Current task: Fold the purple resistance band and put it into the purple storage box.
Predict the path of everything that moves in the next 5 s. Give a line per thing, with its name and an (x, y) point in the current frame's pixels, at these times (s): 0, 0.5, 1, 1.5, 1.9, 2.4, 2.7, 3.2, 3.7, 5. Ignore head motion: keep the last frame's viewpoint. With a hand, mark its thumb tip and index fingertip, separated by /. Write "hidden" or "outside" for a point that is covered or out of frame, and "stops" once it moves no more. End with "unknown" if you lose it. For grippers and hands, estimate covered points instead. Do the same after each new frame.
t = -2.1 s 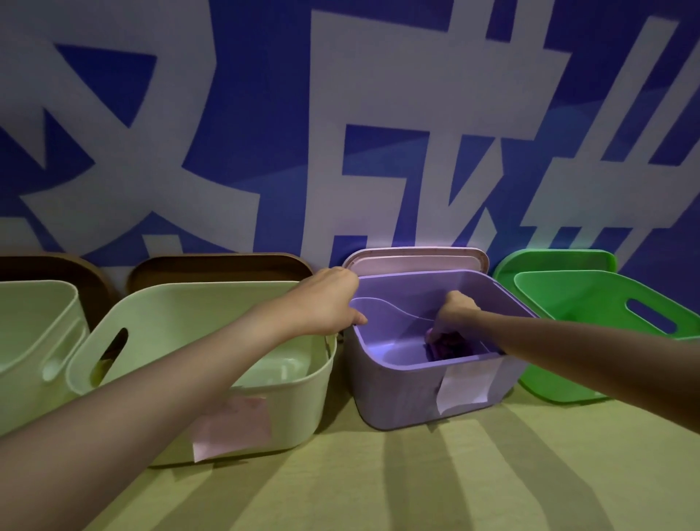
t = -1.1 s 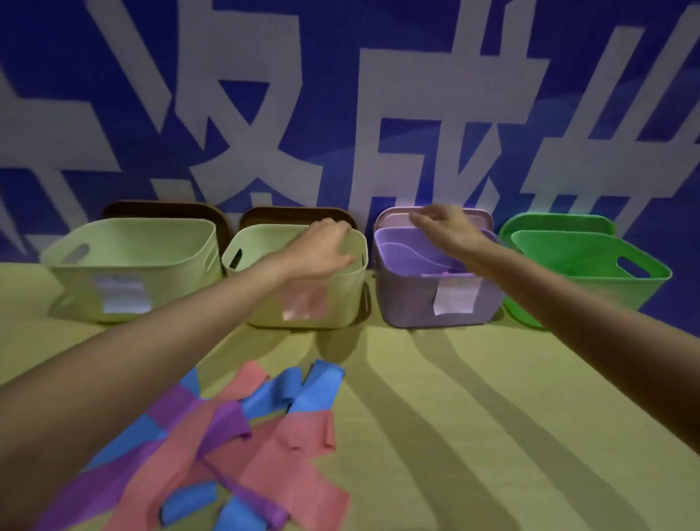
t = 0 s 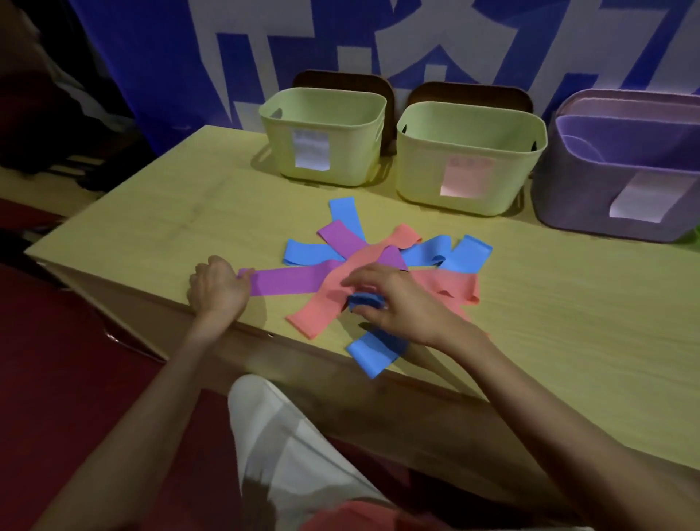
purple resistance band: (291, 280) (294, 279) (365, 230) (489, 158) (515, 195) (505, 221) (513, 235) (513, 293) (563, 281) (558, 308)
pink resistance band: (345, 278) (361, 261) (443, 238) (537, 287) stops
left hand: (247, 270)/(221, 272) (251, 261)/(251, 261) (379, 184)/(371, 169) (523, 89)/(527, 71) (542, 52)/(539, 40) (419, 162)/(421, 155) (405, 175)/(405, 177) (434, 225)/(434, 217) (575, 210)/(577, 213) (537, 382)/(541, 372)
right hand: (355, 306)/(344, 282) (314, 284)/(329, 302) (492, 215)/(490, 222) (509, 225)/(483, 159) (522, 288)/(502, 271) (581, 283)/(589, 273) (597, 286)/(605, 265) (645, 350)/(623, 335) (577, 342)/(568, 332) (542, 386)/(550, 368)

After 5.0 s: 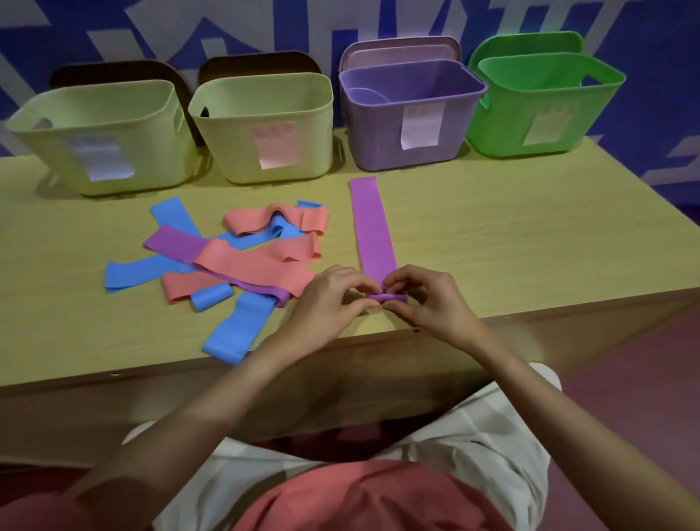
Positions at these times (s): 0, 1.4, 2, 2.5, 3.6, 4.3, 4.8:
left hand: (377, 302)/(378, 293) (378, 302)/(373, 299) (375, 299)/(373, 298) (371, 296)/(365, 301) (370, 289)/(366, 286) (371, 285)/(369, 278) (372, 278)/(372, 274)
right hand: (384, 304)/(383, 287) (396, 301)/(398, 300) (394, 296)/(400, 296) (397, 297)/(397, 293) (392, 290)/(396, 283) (393, 281)/(390, 274) (390, 277)/(393, 273)

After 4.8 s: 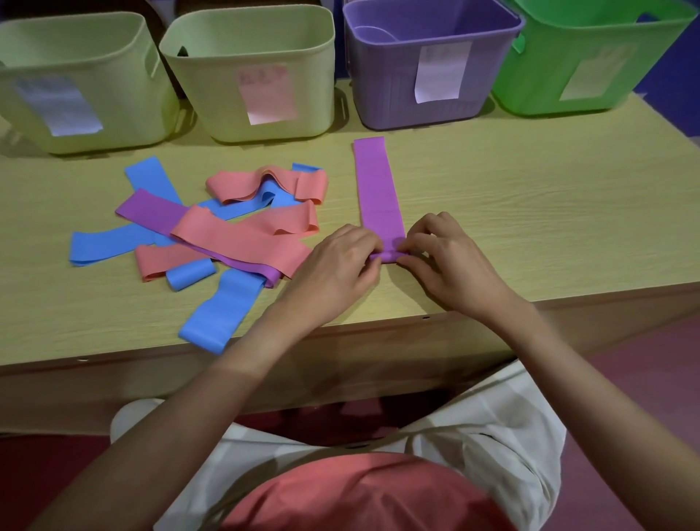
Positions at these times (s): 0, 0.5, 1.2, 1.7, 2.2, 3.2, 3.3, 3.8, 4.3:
purple resistance band: (378, 201) (377, 201) (376, 199) (377, 194) (376, 193) (376, 186) (377, 189) (384, 207) (389, 210)
left hand: (376, 256)/(376, 251) (377, 260)/(374, 248) (379, 249)/(376, 231) (376, 241)/(371, 231) (377, 240)/(374, 231) (373, 218)/(371, 210) (373, 211)/(373, 204) (375, 205)/(376, 197) (371, 195)/(372, 172)
right hand: (397, 256)/(400, 250) (399, 251)/(395, 246) (400, 246)/(399, 237) (393, 246)/(395, 230) (392, 235)/(391, 227) (391, 224)/(391, 216) (393, 216)/(391, 209) (401, 214)/(395, 198) (399, 208)/(395, 186)

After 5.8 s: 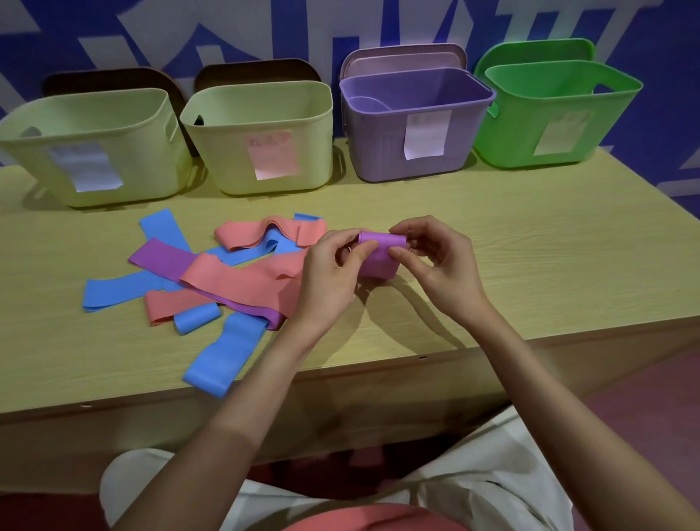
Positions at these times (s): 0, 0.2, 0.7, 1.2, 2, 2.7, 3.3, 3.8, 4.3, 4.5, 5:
purple resistance band: (381, 252) (383, 253) (382, 254) (380, 254) (378, 252) (375, 244) (376, 241) (371, 251) (364, 257) (360, 253) (359, 250)
left hand: (372, 239)/(373, 232) (374, 243)/(367, 231) (373, 248)/(367, 231) (376, 244)/(366, 242) (373, 243)/(366, 229) (367, 232)/(363, 223) (354, 194)/(362, 216) (349, 198)/(352, 228) (334, 204)/(342, 232) (333, 206)/(341, 234) (335, 200)/(333, 230)
right hand: (389, 251)/(392, 232) (393, 250)/(392, 237) (393, 251)/(391, 238) (392, 248)/(391, 232) (393, 250)/(393, 231) (387, 245)/(389, 219) (393, 217)/(387, 211) (380, 235)/(380, 219) (373, 235)/(374, 212) (366, 243)/(369, 217) (367, 239)/(366, 217)

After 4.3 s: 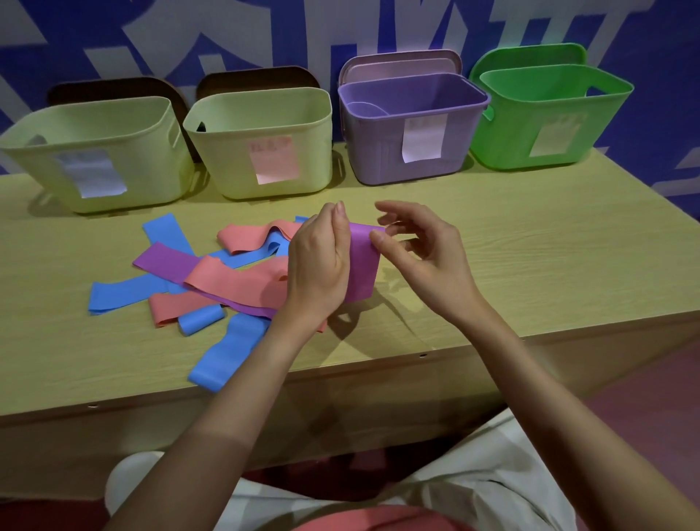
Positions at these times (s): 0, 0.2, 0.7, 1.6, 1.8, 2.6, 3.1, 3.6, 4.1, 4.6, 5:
purple resistance band: (364, 256) (361, 253) (360, 249) (353, 254) (349, 253) (350, 257) (354, 248) (360, 233) (353, 205) (355, 181) (354, 177)
left hand: (335, 205)/(342, 232) (334, 207)/(342, 234) (335, 202)/(334, 230) (325, 208)/(326, 242) (319, 204)/(321, 244) (318, 202)/(323, 251) (324, 204)/(324, 247) (336, 191)/(326, 228) (321, 159)/(321, 224) (317, 143)/(330, 203) (316, 146)/(325, 196)
right hand: (373, 235)/(373, 213) (366, 243)/(369, 218) (367, 239)/(366, 218) (360, 246)/(358, 227) (352, 257)/(358, 220) (361, 250)/(363, 230) (360, 248)/(364, 223) (364, 236)/(368, 213) (363, 216)/(373, 187) (353, 197)/(365, 202) (357, 194)/(373, 191)

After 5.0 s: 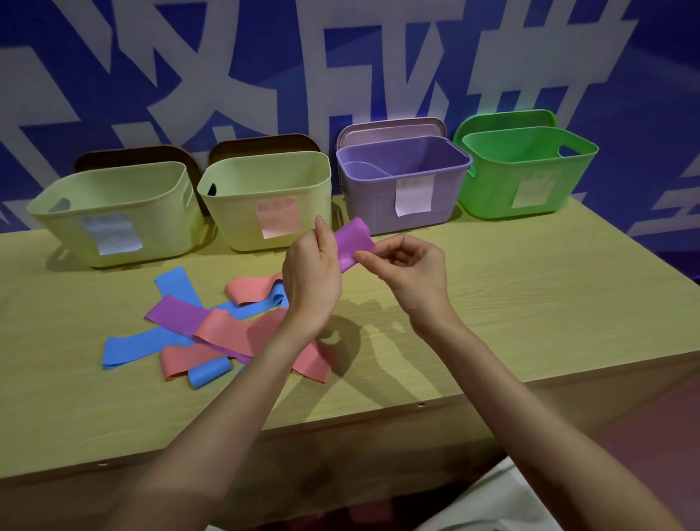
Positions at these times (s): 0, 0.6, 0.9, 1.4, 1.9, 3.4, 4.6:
purple resistance band: (352, 242) (365, 245) (376, 231) (380, 192) (380, 115) (397, 192) hidden
left hand: (318, 216)/(327, 259) (349, 217)/(363, 268) (366, 242)/(367, 236) (376, 209)/(376, 201) (381, 127)/(376, 124) (357, 157)/(343, 160) (286, 160)/(276, 141)
right hand: (355, 257)/(369, 254) (369, 251)/(372, 230) (378, 236)/(384, 217) (388, 199)/(386, 182) (380, 119)/(384, 110) (390, 196)/(399, 184) (355, 131)/(354, 134)

